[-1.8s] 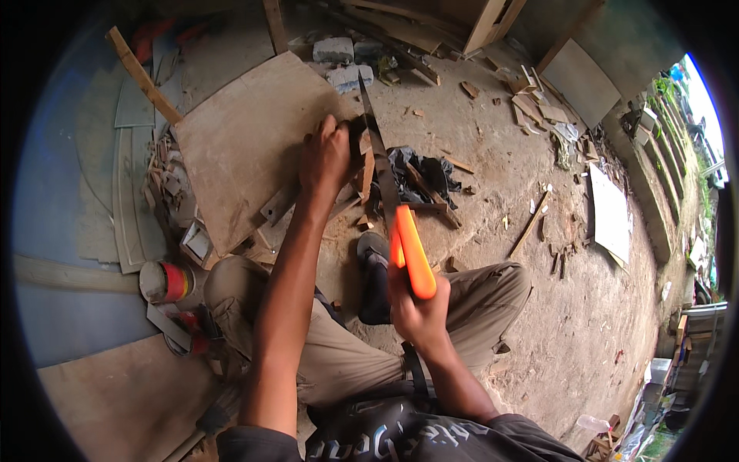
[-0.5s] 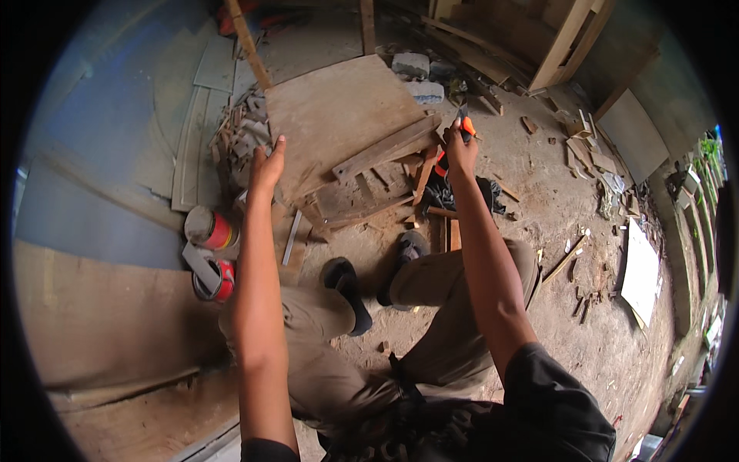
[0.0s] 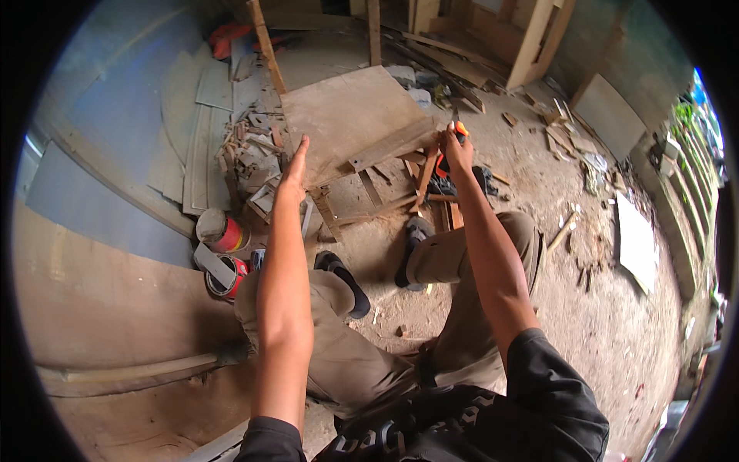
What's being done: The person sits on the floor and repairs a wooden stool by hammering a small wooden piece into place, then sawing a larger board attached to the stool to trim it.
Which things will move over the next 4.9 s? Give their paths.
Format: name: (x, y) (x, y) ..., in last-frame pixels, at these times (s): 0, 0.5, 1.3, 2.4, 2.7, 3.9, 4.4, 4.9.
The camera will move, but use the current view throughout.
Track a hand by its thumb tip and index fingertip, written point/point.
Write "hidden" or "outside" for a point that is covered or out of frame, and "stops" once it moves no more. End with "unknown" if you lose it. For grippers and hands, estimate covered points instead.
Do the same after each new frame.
hand saw with orange handle: (456, 125) (458, 150) (512, 197) (476, 173) (473, 187) (480, 210) (477, 217) (481, 189)
wooden stool with plywood top: (352, 129) (364, 149) (375, 145) stops
narrow dark wooden plank: (394, 143) (394, 143) (416, 184) (397, 196) (398, 196) (398, 197) stops
left hand: (308, 135)/(303, 149) (302, 154)/(284, 168) (442, 156)/(429, 142) (437, 172)/(438, 160) (441, 173)/(438, 160) (433, 168)/(431, 170) (435, 171)/(431, 163) (444, 174)/(439, 161)
right hand: (452, 124)/(444, 138) (451, 148)/(447, 165) (500, 226)/(504, 229) (473, 209)/(479, 211) (469, 227)/(475, 228) (483, 248)/(483, 242) (479, 252)/(482, 246) (483, 225)/(486, 229)

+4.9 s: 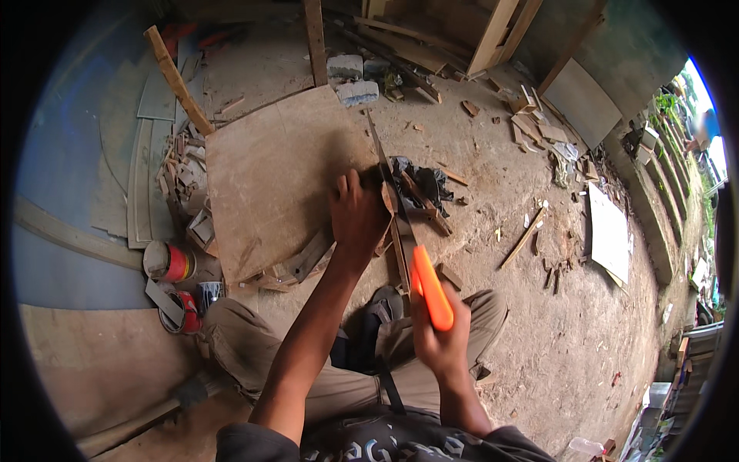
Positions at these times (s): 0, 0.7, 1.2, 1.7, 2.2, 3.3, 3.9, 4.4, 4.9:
hand saw with orange handle: (411, 240) (407, 222) (412, 244) (418, 261) (412, 259) (417, 271) (399, 213) (403, 208) (399, 201)
left hand: (376, 201)/(369, 185) (375, 196)/(368, 184) (372, 197)/(363, 186) (367, 198)/(363, 184) (368, 198)/(365, 184) (362, 194)/(359, 192) (360, 192)/(356, 184) (366, 194)/(367, 180) (366, 194)/(361, 184)
right hand: (411, 290)/(416, 291) (408, 268)/(412, 270) (413, 286)/(414, 288) (422, 302)/(421, 300) (409, 301)/(414, 305) (422, 322)/(421, 320) (400, 267)/(407, 260) (398, 260)/(402, 281) (398, 260)/(400, 277)

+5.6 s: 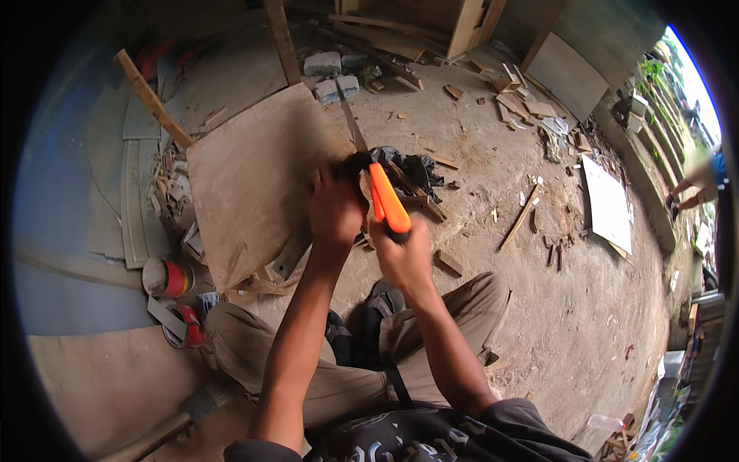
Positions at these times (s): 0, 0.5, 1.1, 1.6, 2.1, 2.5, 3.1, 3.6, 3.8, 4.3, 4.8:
hand saw with orange handle: (372, 165) (377, 160) (377, 162) (377, 159) (378, 177) (407, 257) (402, 241) (405, 275) (379, 175) (386, 201) (404, 242)
left hand: (355, 187)/(349, 177) (354, 186)/(347, 173) (359, 187)/(348, 174) (358, 189)/(350, 177) (354, 173)/(348, 168) (342, 178)/(339, 175) (349, 178)/(345, 172) (346, 179)/(344, 179) (353, 180)/(349, 174) (348, 177)/(345, 169) (355, 184)/(349, 179)
right hand: (378, 231)/(382, 244) (381, 221)/(385, 239) (379, 226)/(384, 238) (380, 217)/(385, 238) (388, 238)/(394, 259) (414, 318)/(417, 327) (401, 293)/(401, 304) (406, 324)/(405, 335) (380, 229)/(383, 245) (386, 258)/(391, 271) (402, 290)/(400, 300)

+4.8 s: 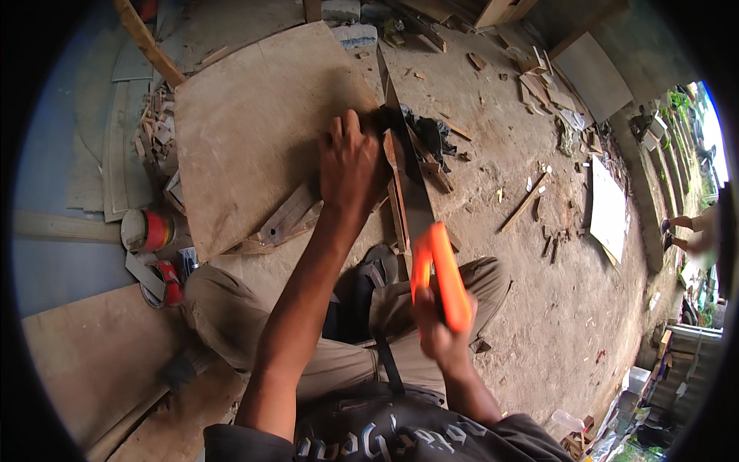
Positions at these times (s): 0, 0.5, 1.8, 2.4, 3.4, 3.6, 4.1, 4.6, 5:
hand saw with orange handle: (425, 219) (418, 233) (404, 114) (400, 88) (395, 134) (421, 209) (435, 210) (432, 214) (415, 171)
narrow dark wooden plank: (320, 186) (321, 186) (327, 167) (333, 138) (332, 157) stops
left hand: (368, 142)/(361, 135) (370, 141)/(364, 136) (381, 131)/(383, 117) (380, 104)/(374, 99) (354, 119)/(320, 96) (348, 127)/(321, 101) (350, 127)/(322, 103) (356, 124)/(325, 101) (359, 122)/(323, 99)
right hand: (417, 275)/(412, 286) (418, 291)/(412, 293) (405, 135)/(404, 154) (402, 100)/(399, 123) (392, 186)/(410, 185) (421, 284)/(443, 277) (455, 272)/(475, 285) (456, 270)/(462, 285) (435, 212)/(432, 224)

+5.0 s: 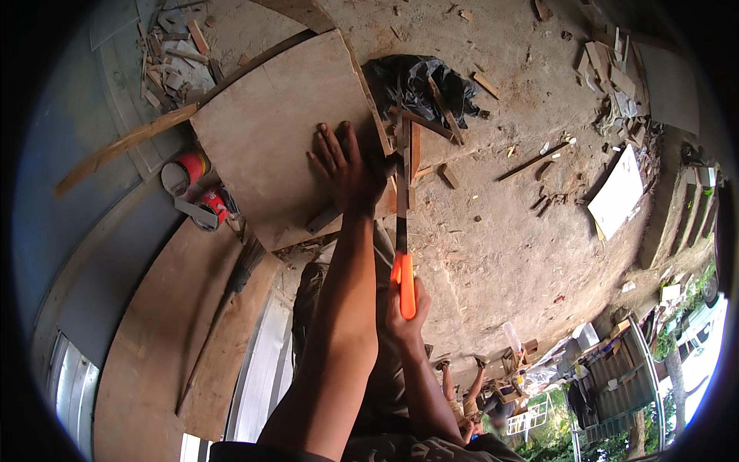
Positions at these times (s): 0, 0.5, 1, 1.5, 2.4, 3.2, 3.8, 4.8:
hand saw with orange handle: (402, 237) (406, 241) (405, 207) (406, 192) (411, 164) (404, 267) (405, 273) (404, 238)
right hand: (397, 284)/(397, 280) (396, 288)/(400, 293) (395, 256)/(400, 265) (398, 241)/(399, 240) (397, 214)/(397, 229) (394, 315)/(394, 319) (394, 314)/(398, 310) (394, 291)/(394, 296)

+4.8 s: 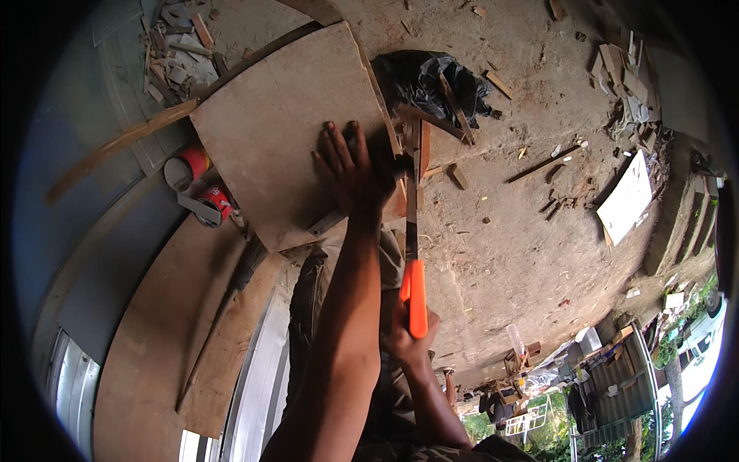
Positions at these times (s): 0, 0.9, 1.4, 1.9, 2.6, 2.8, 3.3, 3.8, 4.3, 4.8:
hand saw with orange handle: (412, 245) (418, 148) (410, 175) (408, 194) (405, 174) (395, 282) (405, 231) (412, 120) (414, 136) (419, 174)
right hand: (399, 300)/(399, 305) (402, 216)/(403, 231) (395, 240)/(396, 245) (395, 255)/(398, 261) (387, 250)/(389, 248) (383, 339)/(387, 336) (391, 294)/(394, 290) (393, 175)/(398, 172) (395, 208)/(399, 194) (403, 236)/(403, 239)

